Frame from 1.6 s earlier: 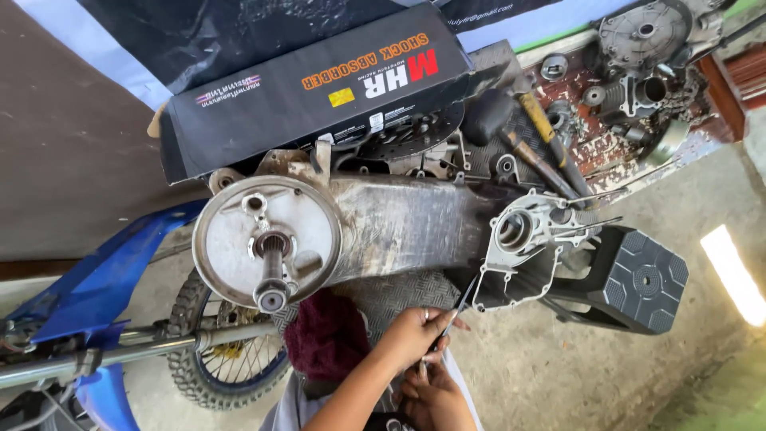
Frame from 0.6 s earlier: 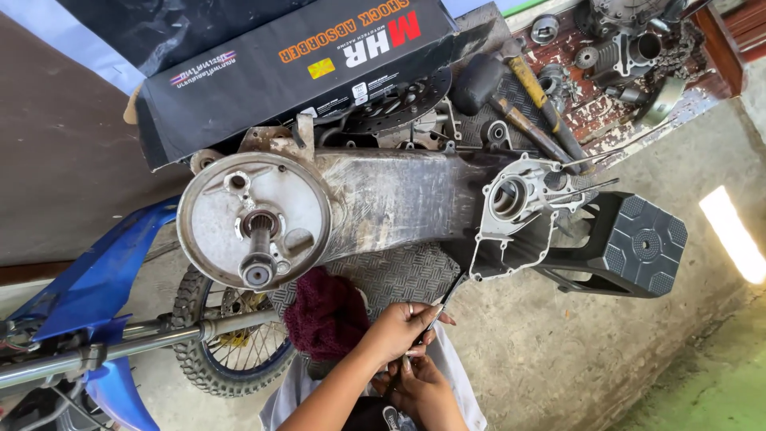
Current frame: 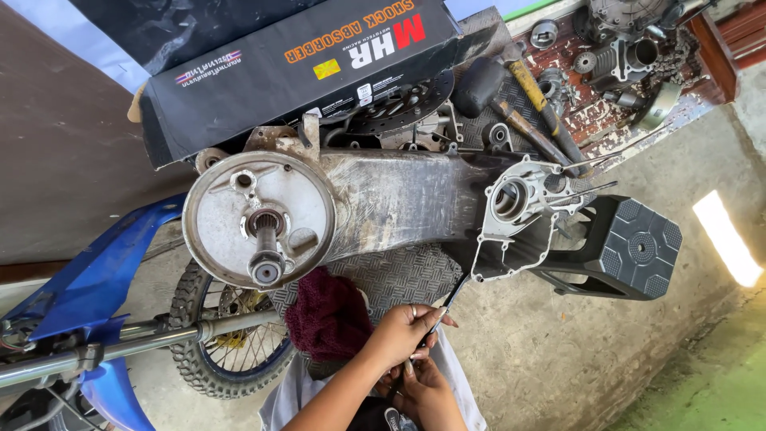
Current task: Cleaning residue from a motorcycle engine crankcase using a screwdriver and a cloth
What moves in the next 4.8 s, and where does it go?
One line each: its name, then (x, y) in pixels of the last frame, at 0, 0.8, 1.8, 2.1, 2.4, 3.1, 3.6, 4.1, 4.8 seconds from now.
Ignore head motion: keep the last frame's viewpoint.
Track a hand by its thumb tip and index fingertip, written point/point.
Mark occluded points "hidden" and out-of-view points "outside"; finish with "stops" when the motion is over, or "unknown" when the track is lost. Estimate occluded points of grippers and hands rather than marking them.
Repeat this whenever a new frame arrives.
long black screwdriver: (430, 330) (429, 331) (430, 327) (432, 324) (431, 325) (432, 325) (433, 325) (429, 315) (432, 309)
left hand: (440, 313)/(453, 326) (438, 312)/(450, 325) (443, 309)/(453, 322) (444, 307)/(454, 320) (445, 305)/(455, 318) (444, 306)/(455, 318) (446, 305)/(456, 317) (442, 298)/(453, 309) (441, 293)/(453, 303)
right hand: (409, 367)/(405, 358) (405, 363)/(403, 357) (409, 360)/(404, 352) (410, 357)/(403, 352) (410, 354)/(404, 350) (406, 364)/(407, 349) (403, 369)/(411, 348) (400, 364)/(408, 341) (398, 353)/(409, 333)

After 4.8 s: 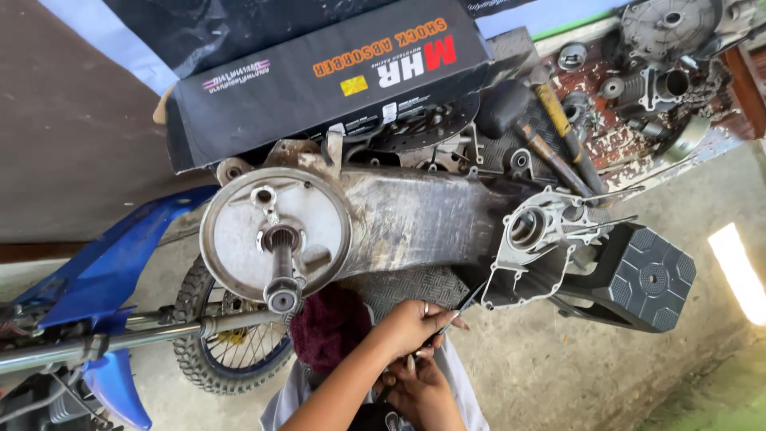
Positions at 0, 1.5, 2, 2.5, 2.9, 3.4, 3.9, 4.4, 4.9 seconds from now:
long black screwdriver: (440, 330) (438, 330) (436, 334) (439, 335) (439, 345) (437, 347) (435, 343) stops
left hand: (451, 316)/(463, 326) (455, 314)/(465, 326) (452, 318)/(463, 332) (456, 318)/(466, 331) (448, 331)/(454, 350) (446, 332)/(454, 350) (448, 326)/(454, 347) (447, 327)/(453, 348) (453, 321)/(455, 342)
right hand: (403, 373)/(415, 352) (406, 366)/(409, 348) (406, 373)/(419, 354) (406, 374)/(415, 353) (412, 379)/(419, 352) (407, 379)/(412, 373) (408, 374)/(409, 369) (403, 378)/(405, 367) (406, 375)/(413, 364)

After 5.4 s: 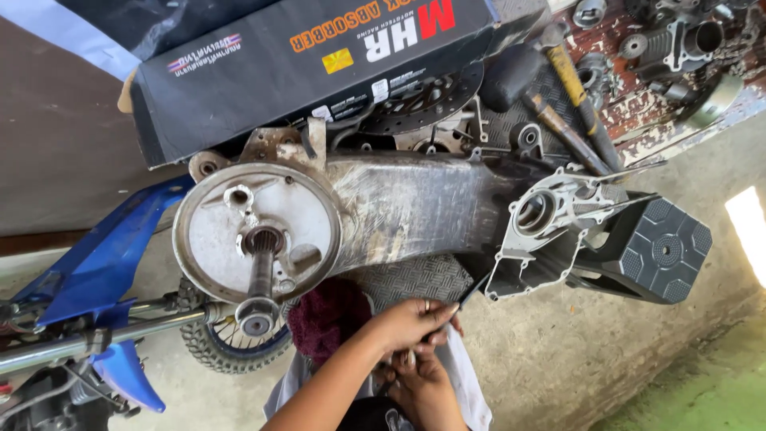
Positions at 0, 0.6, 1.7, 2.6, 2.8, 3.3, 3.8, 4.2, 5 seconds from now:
long black screwdriver: (442, 321) (441, 324) (440, 324) (446, 323) (449, 325) (451, 329) (445, 317) (444, 323) (455, 332)
left hand: (452, 312)/(455, 334) (452, 313)/(455, 330) (452, 314)/(457, 334) (455, 308)/(463, 331) (458, 309)/(466, 333) (456, 314)/(467, 336) (457, 300)/(466, 325) (452, 308)/(463, 333) (454, 322)/(472, 338)
right hand: (404, 361)/(407, 351) (402, 356)/(399, 343) (398, 365)/(396, 347) (415, 361)/(415, 351) (418, 362)/(416, 352) (426, 365)/(420, 360) (417, 346)/(410, 344) (417, 355)/(409, 352) (432, 382)/(428, 371)

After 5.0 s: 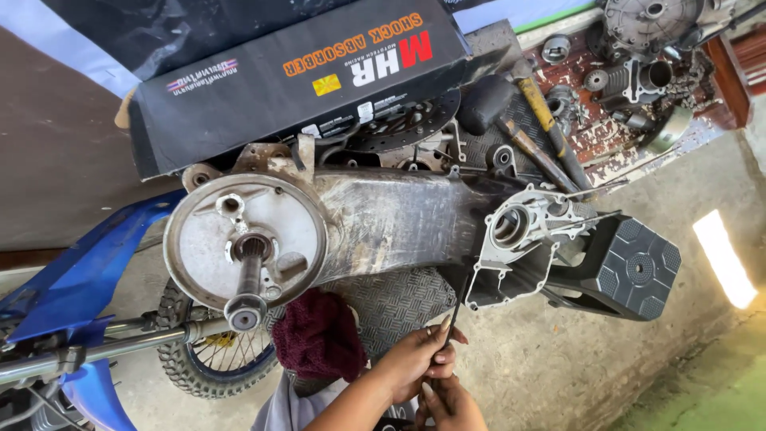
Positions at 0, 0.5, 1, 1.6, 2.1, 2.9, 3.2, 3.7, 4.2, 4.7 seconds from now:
long black screwdriver: (448, 338) (453, 330) (446, 325) (441, 326) (440, 322) (442, 318) (440, 317) (437, 325) (442, 319) (451, 323)
left hand: (445, 325)/(463, 340) (458, 315)/(469, 346) (459, 314)/(455, 345) (456, 318)/(449, 340) (452, 313)/(444, 333) (450, 313)/(444, 334) (451, 314)/(447, 334) (450, 312)/(443, 337) (451, 312)/(445, 334) (465, 317)/(460, 337)
right hand: (427, 390)/(423, 381) (420, 387)/(416, 375) (416, 387)/(414, 368) (412, 387)/(408, 375) (409, 377)/(403, 372) (411, 380)/(406, 369) (415, 383)/(410, 372) (409, 379)/(406, 371) (413, 378)/(408, 371) (429, 388)/(427, 376)

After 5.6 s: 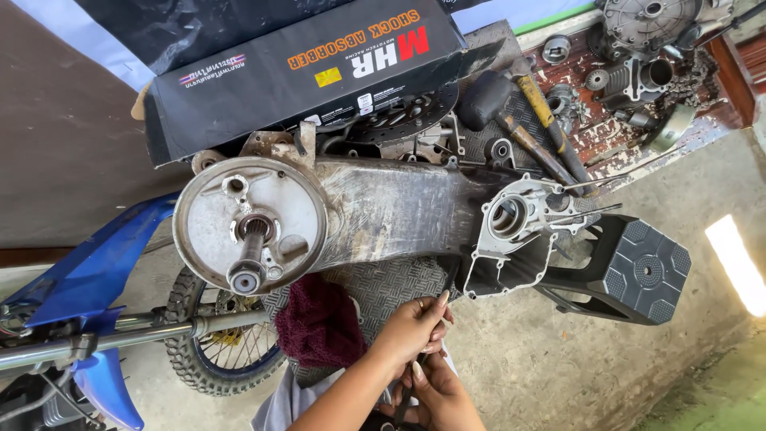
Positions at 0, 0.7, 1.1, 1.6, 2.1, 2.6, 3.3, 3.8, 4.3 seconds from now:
long black screwdriver: (434, 326) (437, 324) (435, 314) (427, 317) (430, 312) (429, 311) (430, 321) stops
left hand: (445, 297)/(448, 325) (443, 298)/(443, 325) (445, 290)/(443, 317) (440, 294)/(434, 320) (439, 292)/(434, 319) (440, 289)/(433, 316) (443, 295)/(437, 323) (445, 294)/(438, 323) (441, 299)/(431, 327)
right hand: (417, 370)/(406, 350) (411, 368)/(407, 356) (410, 353)/(405, 343) (401, 354)/(401, 343) (400, 352)/(400, 341) (401, 351)/(400, 344) (405, 358)/(408, 344) (407, 361)/(407, 349) (401, 365)/(407, 345)

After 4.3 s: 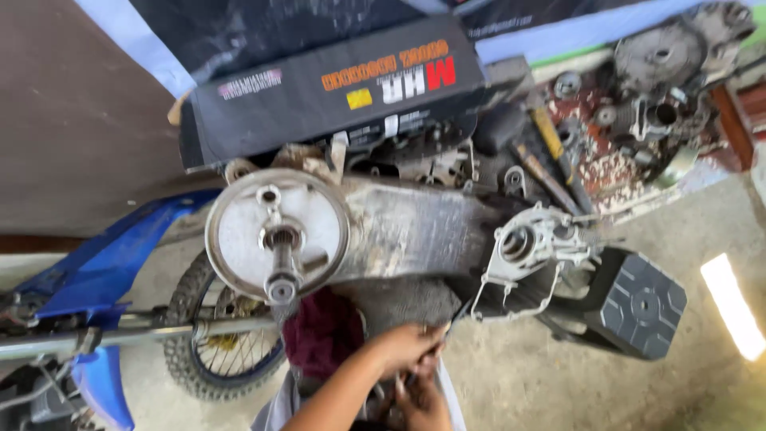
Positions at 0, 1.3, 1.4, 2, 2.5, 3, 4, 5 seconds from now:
long black screwdriver: (437, 341) (428, 345) (430, 339) (432, 338) (435, 343) (435, 340) (430, 349) (458, 349)
left hand: (447, 321)/(436, 349) (443, 316)/(434, 344) (443, 314)/(434, 342) (447, 314)/(437, 340) (446, 316)/(437, 343) (447, 315)/(437, 343) (444, 320)/(434, 346) (452, 307)/(460, 341)
right hand: (401, 386)/(408, 366) (400, 377)/(400, 368) (401, 375)/(400, 363) (404, 373)/(403, 366) (407, 382)/(407, 369) (406, 381)/(406, 371) (404, 384)/(403, 374) (460, 396)/(450, 386)

